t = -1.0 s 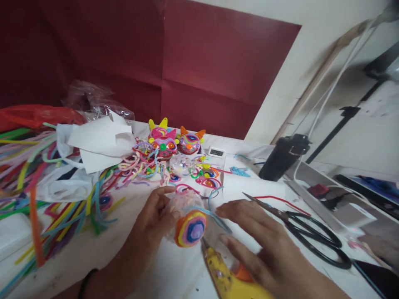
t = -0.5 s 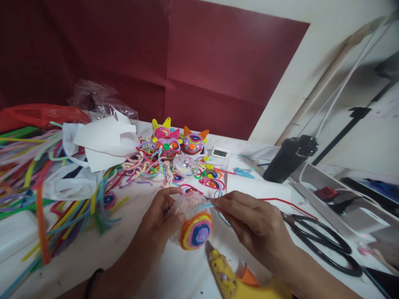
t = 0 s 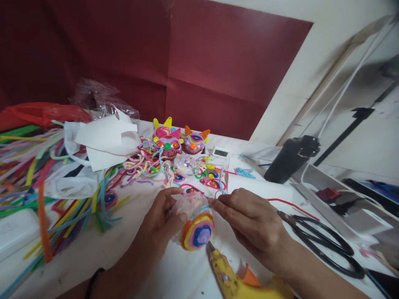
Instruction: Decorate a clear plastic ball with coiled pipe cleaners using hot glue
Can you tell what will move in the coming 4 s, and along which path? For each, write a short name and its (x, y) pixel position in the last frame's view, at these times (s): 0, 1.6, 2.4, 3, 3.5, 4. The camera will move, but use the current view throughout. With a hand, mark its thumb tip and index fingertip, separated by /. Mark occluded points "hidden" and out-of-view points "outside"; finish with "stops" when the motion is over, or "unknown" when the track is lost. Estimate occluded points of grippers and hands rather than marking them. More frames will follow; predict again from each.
light blue pipe cleaner: (215, 199) (207, 212) (203, 212) stops
left hand: (188, 210)/(184, 192) (188, 217)/(185, 207) stops
right hand: (226, 213)/(208, 204) (228, 232)/(209, 223) (216, 226)/(206, 223) (213, 227)/(205, 224) (214, 230)/(204, 226) (211, 233)/(201, 228)

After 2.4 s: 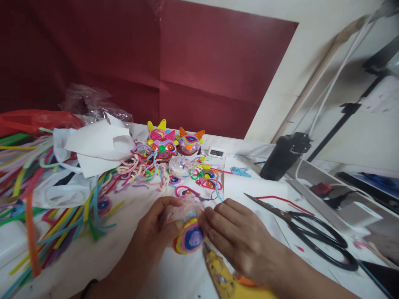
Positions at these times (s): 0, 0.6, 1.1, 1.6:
right hand: (209, 228)/(200, 226) (206, 230)/(199, 227) (207, 233)/(199, 229) (204, 236)/(195, 231)

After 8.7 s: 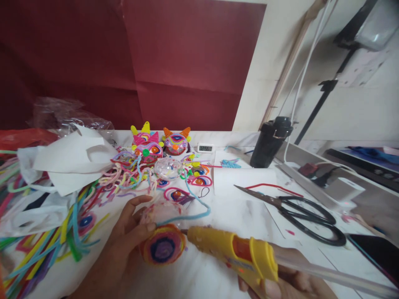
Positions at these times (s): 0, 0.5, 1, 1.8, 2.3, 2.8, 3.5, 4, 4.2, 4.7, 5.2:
clear plastic ball with rainbow coil: (162, 234) (162, 232) (161, 233) (161, 235) (159, 233) (165, 226) (167, 225) (162, 232) (160, 237) (154, 243) (154, 243)
yellow hot glue gun: hidden hidden (224, 275) outside stops
light blue pipe cleaner: (199, 214) (197, 209) (195, 208) (197, 209) (203, 205) (205, 201) (204, 200) (200, 202) (201, 205) (189, 206) (182, 206)
left hand: (161, 219)/(150, 199) (157, 218)/(148, 199) (153, 217)/(146, 199) (155, 219)/(146, 199) unknown

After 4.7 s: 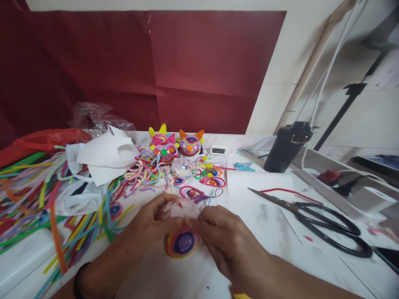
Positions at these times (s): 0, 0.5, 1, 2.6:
left hand: (188, 219)/(182, 203) (188, 216)/(182, 203) (186, 216)/(176, 213) (182, 212)/(168, 213)

